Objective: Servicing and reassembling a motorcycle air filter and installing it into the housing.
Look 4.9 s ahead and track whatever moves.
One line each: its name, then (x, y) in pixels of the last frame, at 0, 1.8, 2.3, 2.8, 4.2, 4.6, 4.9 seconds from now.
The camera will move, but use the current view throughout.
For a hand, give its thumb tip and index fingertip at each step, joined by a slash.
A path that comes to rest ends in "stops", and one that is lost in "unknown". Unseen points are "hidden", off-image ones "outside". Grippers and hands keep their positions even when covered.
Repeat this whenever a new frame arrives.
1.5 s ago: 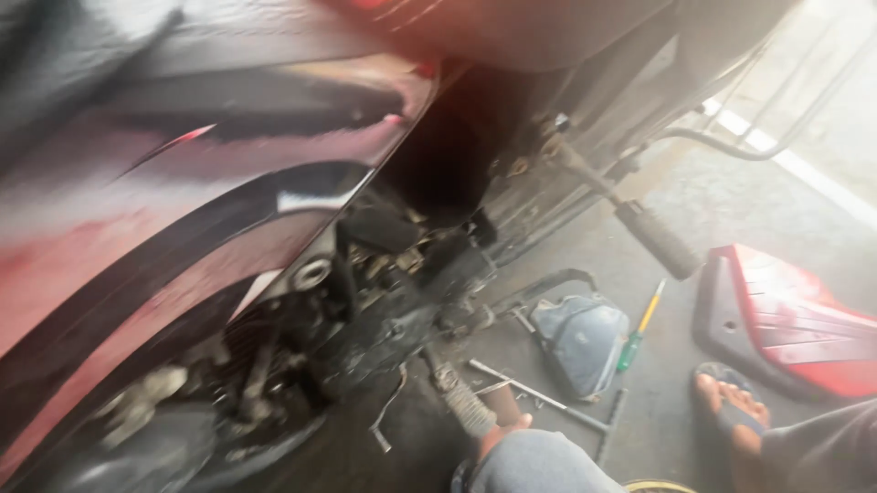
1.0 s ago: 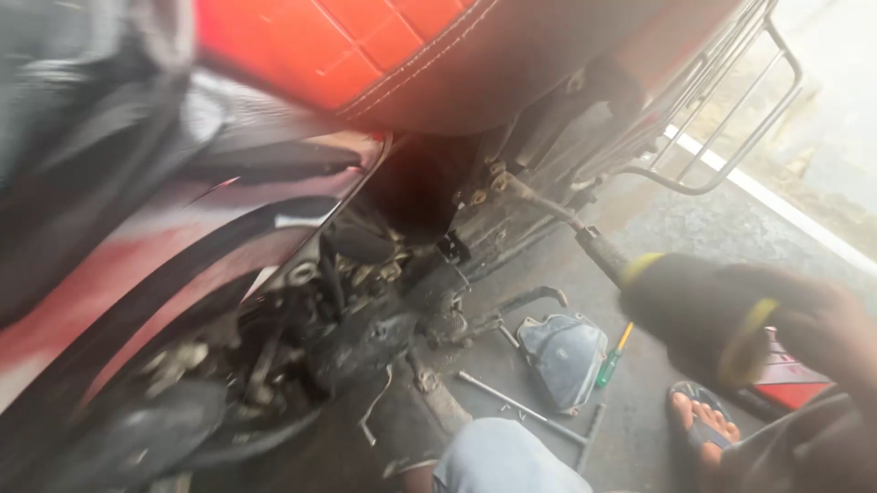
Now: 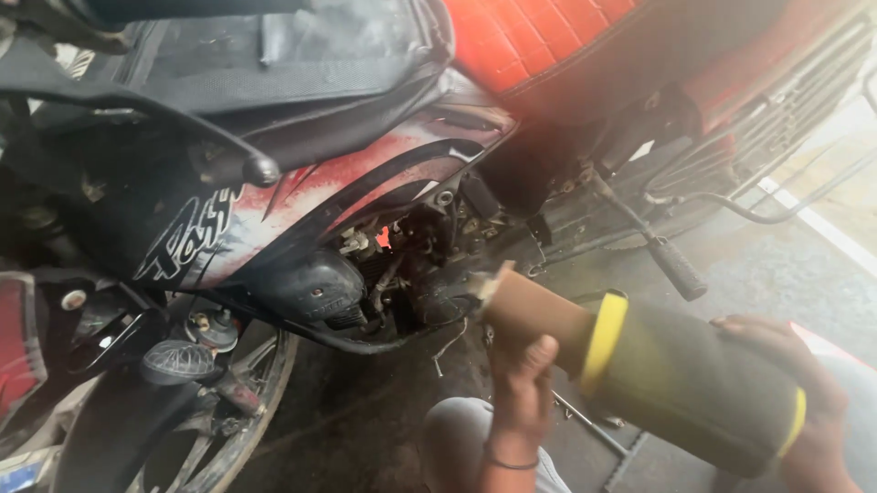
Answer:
gray and yellow foam filter sleeve: (692, 388) hidden hidden (689, 362) (691, 341) (731, 356) (760, 367)
cylindrical metal air filter core: (541, 319) (567, 306) (559, 304) (551, 313) (553, 310) (588, 323) (611, 332)
left hand: (544, 343)/(514, 284) (569, 319)/(571, 290) (567, 313)/(552, 271) (566, 317)/(540, 290) (565, 316)/(553, 293) (517, 331)/(566, 305) (599, 345)/(577, 287)

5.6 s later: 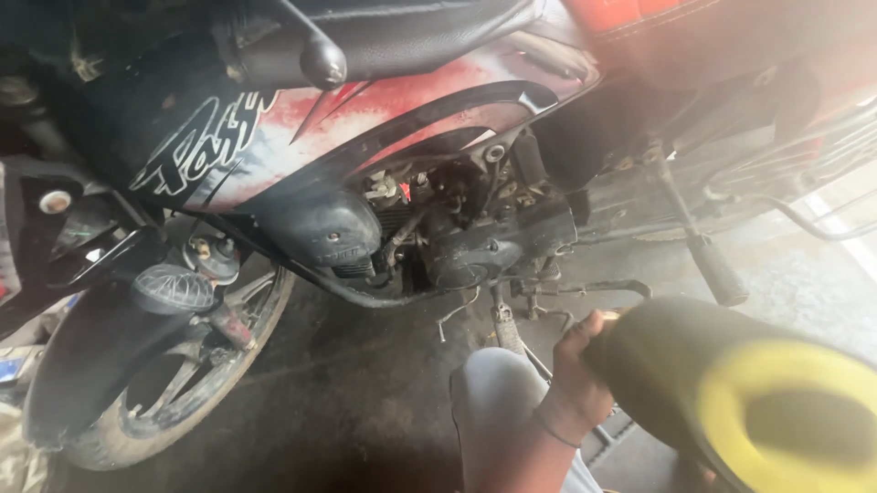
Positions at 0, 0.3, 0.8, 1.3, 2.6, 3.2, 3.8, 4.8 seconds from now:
gray and yellow foam filter sleeve: (733, 390) (735, 377) (681, 297) (668, 323) (648, 306) (654, 369) (678, 439) (692, 408)
cylindrical metal air filter core: (610, 349) (610, 345) (611, 338) hidden hidden (676, 381) hidden hidden
left hand: (592, 315)/(639, 321) (601, 327)/(645, 335) (590, 326)/(573, 315) (571, 325)/(573, 315) (570, 322)/(581, 291) (556, 320)/(608, 305) (610, 348)/(645, 342) (621, 333)/(647, 334)
right hand: (708, 405)/(703, 390) (689, 385)/(684, 375) (665, 368)/(711, 351) (628, 413)/(641, 406) (643, 371)/(660, 362) (765, 396)/(786, 343) (744, 391)/(718, 356) (755, 454)/(711, 345)

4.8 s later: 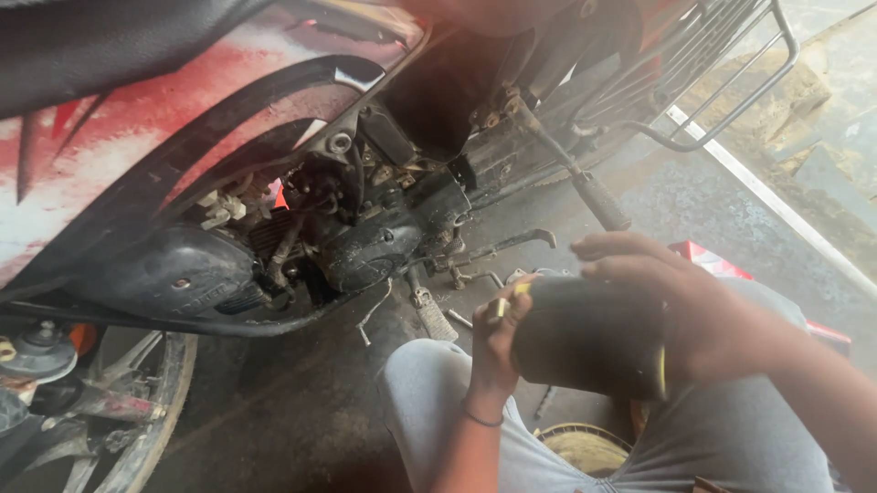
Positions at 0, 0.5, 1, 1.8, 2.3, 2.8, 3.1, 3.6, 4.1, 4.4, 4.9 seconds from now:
gray and yellow foam filter sleeve: (592, 336) (557, 352) (572, 311) (547, 280) (530, 260) (545, 289) (548, 310) (554, 347) (552, 350) (554, 337) (553, 357)
cylindrical metal air filter core: hidden (580, 352) (512, 314) (513, 316) (513, 317) (561, 269) (564, 300) (571, 342) (565, 343) (568, 326) (582, 357)
left hand: (509, 286)/(541, 273) (478, 306)/(537, 276) (504, 298)/(519, 270) (456, 293)/(504, 263) (478, 297)/(487, 258) (455, 310)/(505, 275) (459, 314)/(499, 277) (466, 304)/(525, 289) (474, 298)/(524, 287) (481, 296)/(527, 288) (491, 291)/(535, 288)
right hand: (656, 358)/(586, 272) (622, 336)/(598, 229) (636, 340)/(610, 276) (646, 341)/(639, 308) (557, 316)/(566, 288) (553, 375)/(542, 356) (624, 349)/(630, 279) (619, 318)/(586, 280) (593, 344)/(565, 285) (571, 391)/(560, 266) (600, 427)/(559, 293)

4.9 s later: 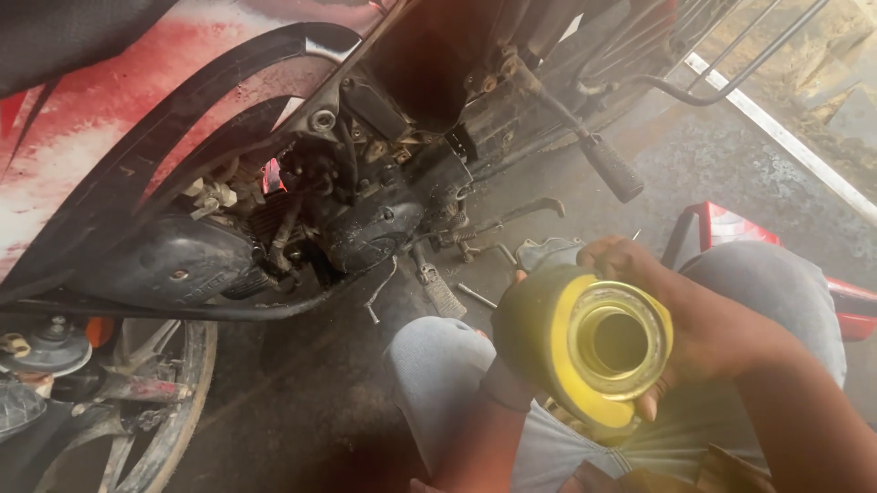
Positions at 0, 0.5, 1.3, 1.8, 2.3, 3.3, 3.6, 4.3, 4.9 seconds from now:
gray and yellow foam filter sleeve: (578, 342) (591, 316) (656, 445) (660, 456) (680, 473) (660, 468) (657, 468) (643, 445) (582, 394)
cylindrical metal air filter core: (610, 342) (626, 312) (652, 425) (655, 432) (678, 463) (645, 456) (644, 454) (630, 427) (575, 376)
left hand: (510, 272)/(558, 269) (507, 277)/(565, 264) (650, 482)/(607, 372) (642, 472)/(613, 386) (619, 479)/(628, 414) outside/(646, 415) outside/(642, 414) outside/(599, 366) (599, 442)/(548, 312)
right hand: (633, 419)/(587, 276) (665, 428)/(651, 245) (708, 491)/(660, 377) (693, 484)/(658, 374) outside/(653, 401) (761, 479)/(652, 398) (692, 484)/(629, 402) (688, 455)/(655, 371) (627, 408)/(592, 318)

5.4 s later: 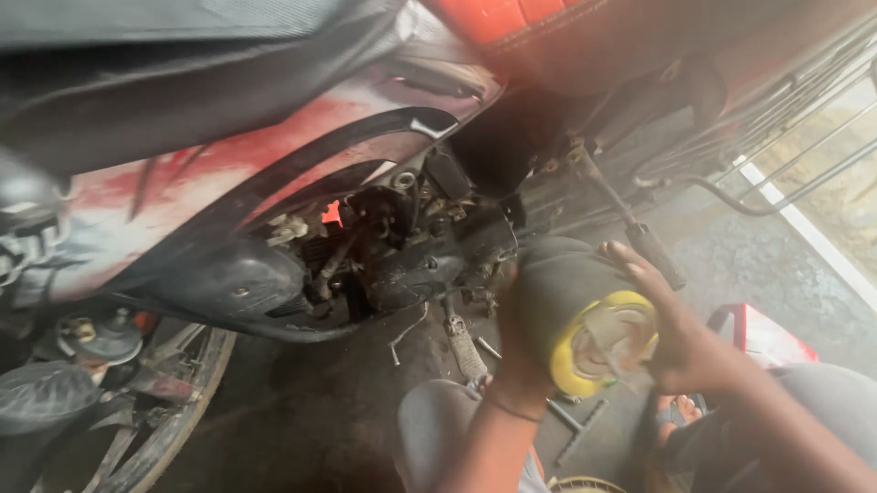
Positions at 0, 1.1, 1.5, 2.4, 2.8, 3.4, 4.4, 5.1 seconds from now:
gray and yellow foam filter sleeve: (581, 312) (604, 336) (603, 328) (598, 344) (610, 342) (591, 352) (581, 352) (582, 294)
cylindrical metal air filter core: (608, 338) (606, 317) (615, 317) (605, 329) (616, 335) (597, 337) (582, 297) (587, 343)
left hand: (547, 294)/(549, 261) (612, 363)/(585, 288) (613, 371)/(569, 263) (620, 405)/(582, 291) (615, 410)/(599, 315) (606, 391)/(595, 315) (555, 275)/(584, 292) (578, 321)/(539, 259)
right hand: (610, 374)/(619, 264) (622, 366)/(609, 274) (647, 370)/(613, 282) (617, 384)/(597, 287) (620, 390)/(610, 289) (616, 391)/(589, 270) (631, 335)/(603, 266) (602, 325)/(608, 242)

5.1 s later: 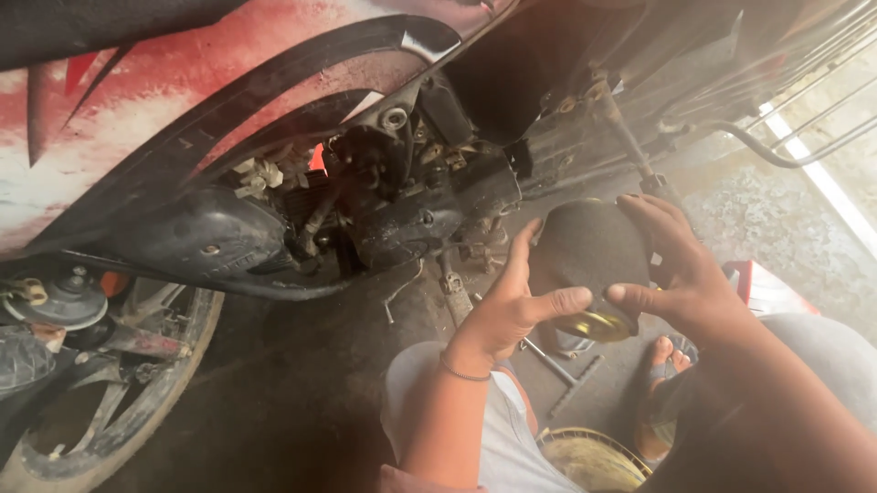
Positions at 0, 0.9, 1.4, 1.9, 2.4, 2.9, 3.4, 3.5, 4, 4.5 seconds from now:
gray and yellow foam filter sleeve: (589, 263) (593, 265) (597, 260) (584, 258) (586, 274) (599, 287) (604, 294) (604, 293) (592, 284) (591, 293)
cylindrical metal air filter core: (592, 318) (592, 324) (596, 316) (574, 307) (583, 272) (596, 247) (611, 262) (610, 261) (606, 261) (601, 278)
left hand: (584, 296)/(542, 222) (590, 308)/(554, 218) (577, 292)/(562, 218) (550, 263)/(556, 219) (538, 238)/(575, 239) (611, 332)/(559, 218) (617, 351)/(559, 222) (614, 347)/(559, 224) (606, 337)/(557, 225) (596, 326)/(583, 235)
right hand: (610, 299)/(623, 204) (596, 310)/(625, 207) (608, 323)/(620, 202) (626, 332)/(608, 215) (609, 347)/(610, 240) (635, 325)/(691, 253) (671, 305)/(693, 299) (674, 302)/(688, 303) (642, 302)/(667, 275) (628, 320)/(642, 227)

